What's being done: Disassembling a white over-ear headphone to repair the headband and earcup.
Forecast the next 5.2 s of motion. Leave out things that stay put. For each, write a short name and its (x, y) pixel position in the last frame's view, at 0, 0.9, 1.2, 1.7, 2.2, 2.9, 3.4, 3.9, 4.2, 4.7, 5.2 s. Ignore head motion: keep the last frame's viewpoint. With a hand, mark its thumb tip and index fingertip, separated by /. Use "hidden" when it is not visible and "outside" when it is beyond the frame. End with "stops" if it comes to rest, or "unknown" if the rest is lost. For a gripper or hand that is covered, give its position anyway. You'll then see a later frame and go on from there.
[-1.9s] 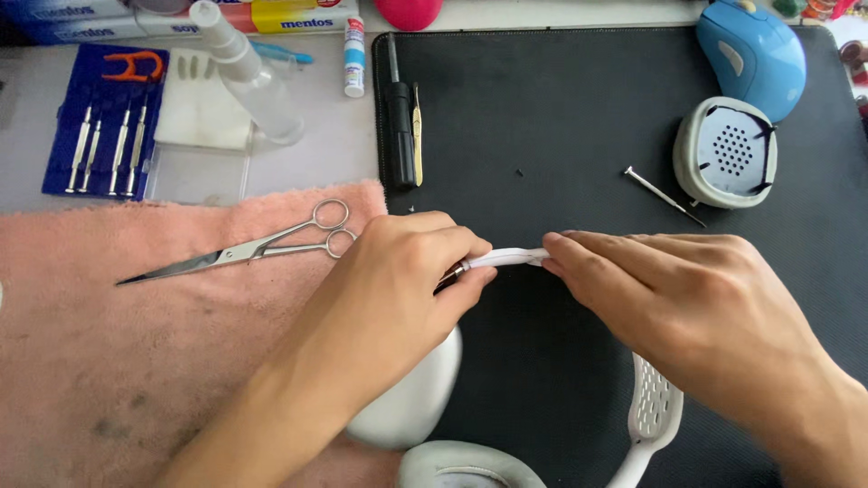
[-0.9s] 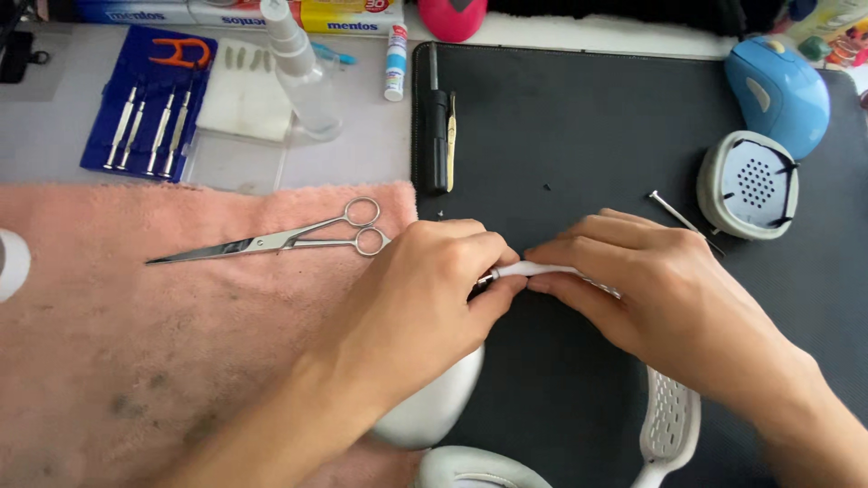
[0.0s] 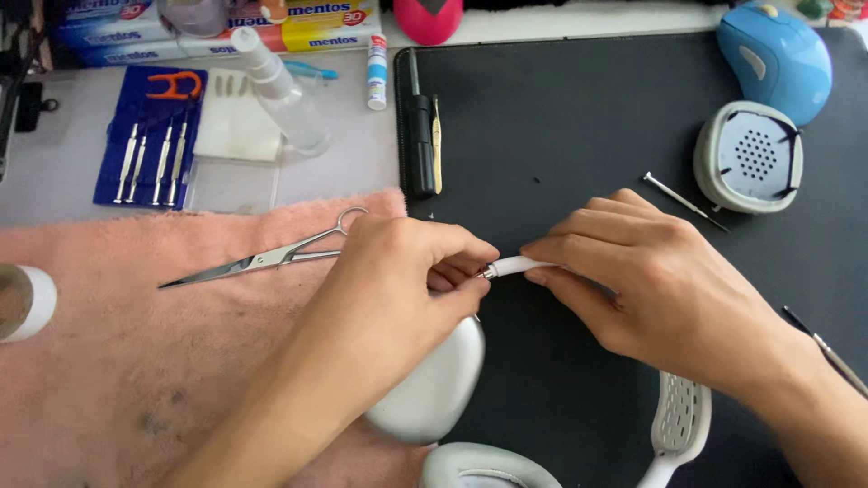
white over-ear headphones: (678, 386) (695, 397) (698, 393) (703, 393) (709, 411) (712, 420) (659, 317) (673, 338) (662, 329) (661, 326) (703, 336)
left hand: (482, 286)/(504, 276) (501, 270)/(516, 229) (509, 271)/(526, 232) (512, 280)/(510, 233) (514, 273)/(484, 311) (488, 293)/(489, 308) (510, 278)/(493, 280) (528, 300)/(527, 261) (555, 288)/(551, 268) (547, 275)/(547, 273) outside/(726, 486)
right hand: (530, 274)/(522, 261) (545, 271)/(541, 259) (549, 263)/(551, 259) (552, 271)/(548, 259) (566, 264)/(556, 251) (555, 282)/(549, 269) (574, 190)/(560, 171) (553, 180)/(555, 185) (649, 202)/(650, 205) (733, 346)/(720, 356) (705, 459)/(689, 466)

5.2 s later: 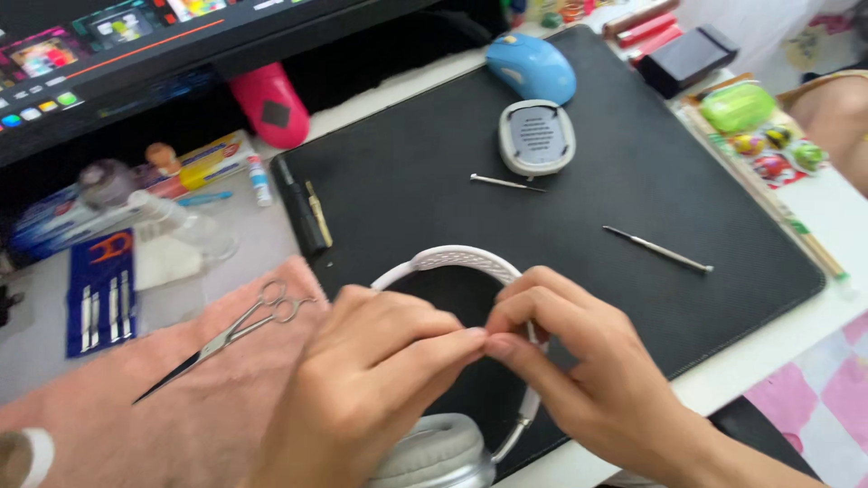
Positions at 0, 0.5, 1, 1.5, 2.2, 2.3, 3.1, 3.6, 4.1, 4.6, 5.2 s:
white over-ear headphones: (488, 263) (488, 263) (488, 263) (488, 263) (488, 263) (488, 263) (468, 252) (470, 252) (466, 252) (456, 252) (453, 249)
long silver precision screwdriver: (659, 249) (627, 265) (588, 285) (469, 329) (469, 337) (465, 325) (449, 293) (448, 292) (451, 294) (437, 288) (431, 281)
left hand: (473, 347)/(475, 339) (438, 333)/(433, 329) (409, 312)/(409, 313) (408, 316)/(411, 321) (420, 304)/(411, 267) (421, 291)/(409, 249) (417, 275)/(421, 256) (412, 272)/(421, 257) (411, 271)/(420, 258) stops
right hand: (492, 337)/(498, 349) (584, 274)/(582, 258) (605, 305)/(594, 282) (483, 344)/(472, 335) (464, 347)/(463, 344) (459, 332)/(464, 337) (450, 295)/(457, 302) (450, 295)/(473, 313) (446, 304)/(455, 284) (463, 308)/(457, 311) (452, 287)/(460, 317)

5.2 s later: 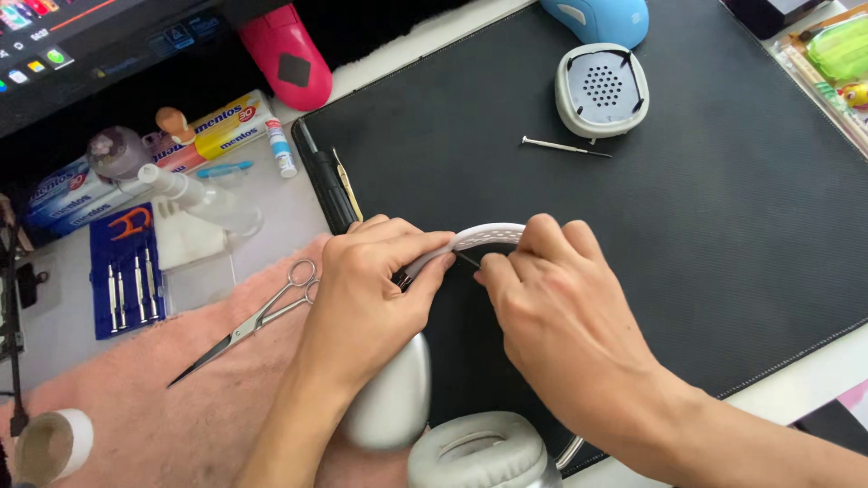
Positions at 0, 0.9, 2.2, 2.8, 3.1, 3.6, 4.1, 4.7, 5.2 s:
white over-ear headphones: (509, 233) (499, 233) (393, 251) (254, 227) (253, 222) (248, 211) (241, 197) (257, 188) (251, 185)
long silver precision screwdriver: (475, 263) (463, 258) (382, 330) (261, 295) (227, 301) (252, 288) (238, 286) (229, 292) (218, 289)
left hand: (448, 253)/(460, 240) (446, 256)/(455, 245) (228, 324)/(211, 248) (134, 327)/(172, 286) (137, 320)/(181, 292) (134, 321)/(179, 289) (142, 320)/(140, 264) (156, 320)/(143, 259) (144, 322)/(133, 262)
right hand: (502, 273)/(512, 307) (505, 270)/(501, 290) (403, 333)/(372, 319) (230, 307)/(243, 300) (210, 318)/(161, 308) (235, 302)/(207, 266) (244, 310)/(279, 274) (223, 331)/(212, 284) (232, 306)/(272, 281)

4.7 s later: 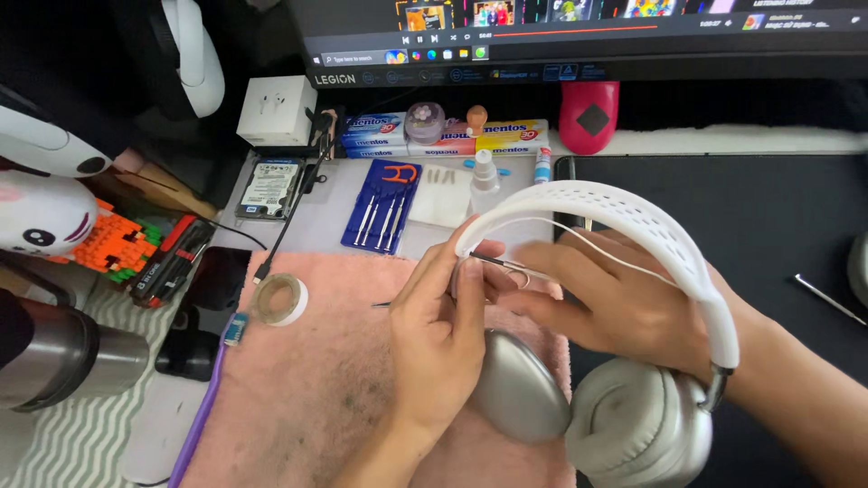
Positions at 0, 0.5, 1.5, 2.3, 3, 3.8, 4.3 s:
white over-ear headphones: (624, 214) (634, 213) (644, 211) (639, 215) (632, 201) (626, 220) (599, 274)
long silver precision screwdriver: (536, 275) (524, 267) (526, 262) (526, 259) (672, 319) (836, 386) outside
left hand: (468, 265)/(483, 218) (474, 265)/(486, 218) (481, 263)/(491, 213) (482, 263)/(488, 212) (486, 268)/(490, 219) (511, 316)/(510, 258) (551, 465)/(471, 349)
right hand: (515, 301)/(523, 262) (537, 288)/(561, 284) (535, 281)/(543, 286) (529, 258)/(532, 310) (621, 248)/(612, 289) (713, 420)/(805, 437) (751, 473)/outside

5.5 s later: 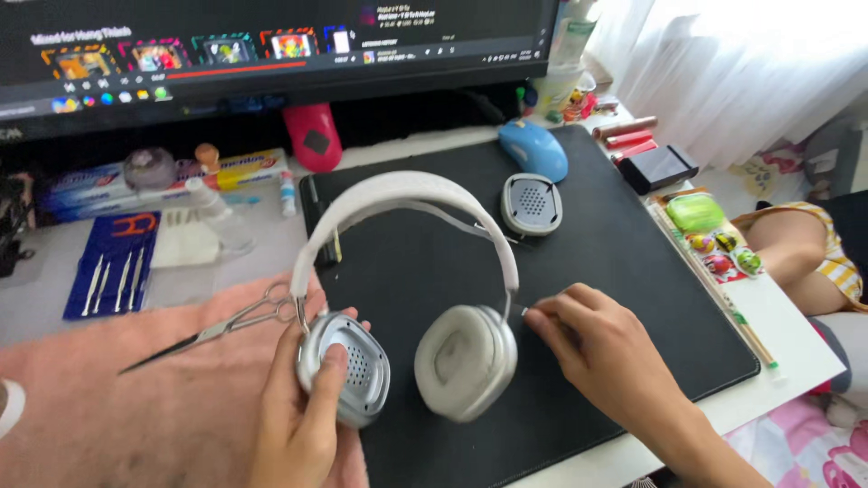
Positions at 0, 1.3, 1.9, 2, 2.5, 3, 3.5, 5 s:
white over-ear headphones: (411, 187) (433, 195) (423, 182) (427, 182) (437, 192) (419, 184) (402, 180) (393, 178)
grey detachable ear cushion: (532, 205) (429, 406) (384, 390) (380, 395) (400, 359) (366, 390) (361, 379) (356, 369)
long silver precision screwdriver: (526, 312) (549, 330) stops
left hand: (336, 350)/(327, 299) (380, 381)/(358, 296) (303, 363)/(357, 298) (308, 364)/(352, 300) (309, 364)/(349, 301) (279, 343)/(350, 292) (332, 362)/(356, 307) (391, 399)/(351, 304)
right hand: (532, 318)/(532, 322) (450, 441)/(437, 434) (385, 385)/(416, 433) (379, 388)/(396, 407) (434, 368)/(444, 329) (413, 340)/(344, 334) (398, 315)/(313, 321) (376, 340)/(347, 293)

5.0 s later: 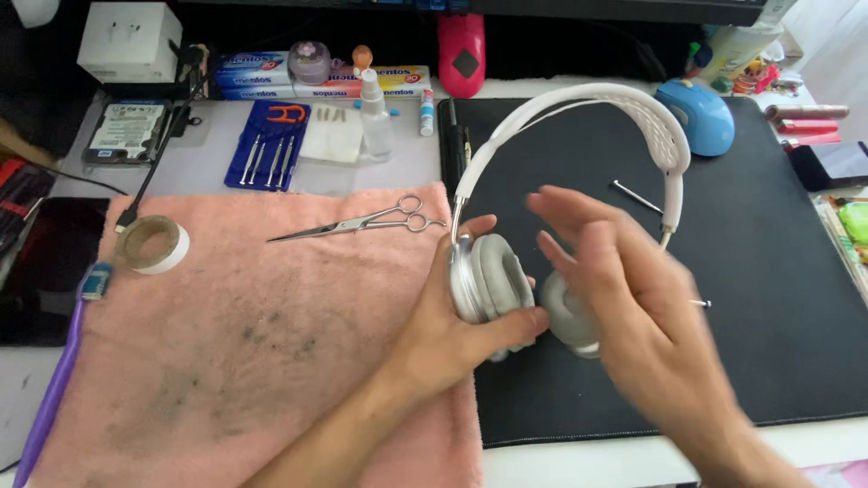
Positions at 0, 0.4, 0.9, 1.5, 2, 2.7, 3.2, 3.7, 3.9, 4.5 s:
white over-ear headphones: (597, 95) (662, 129) (695, 171) (600, 104) (559, 106) (543, 113) (569, 135) (558, 154) (570, 163) (825, 135)
grey detachable ear cushion: (502, 285) (509, 313) (514, 307) (512, 292) (470, 319) (468, 288) (473, 285) (503, 299) (522, 311) (688, 391)
left hand: (539, 320)/(498, 225) (527, 311)/(512, 224) (537, 324)/(507, 241) (554, 334)/(493, 233) (490, 331)/(449, 258) (519, 300)/(420, 239) (529, 318)/(409, 243) (551, 348)/(482, 271) (560, 362)/(513, 290) (692, 467)/(667, 352)
right hand: (585, 245)/(532, 201) (539, 200)/(451, 220) (503, 237)/(508, 284) (609, 350)/(685, 283) (565, 352)/(582, 267) (553, 335)/(643, 248) (567, 342)/(640, 260) (564, 305)/(672, 236) (579, 288)/(690, 233) (586, 226)/(544, 203)

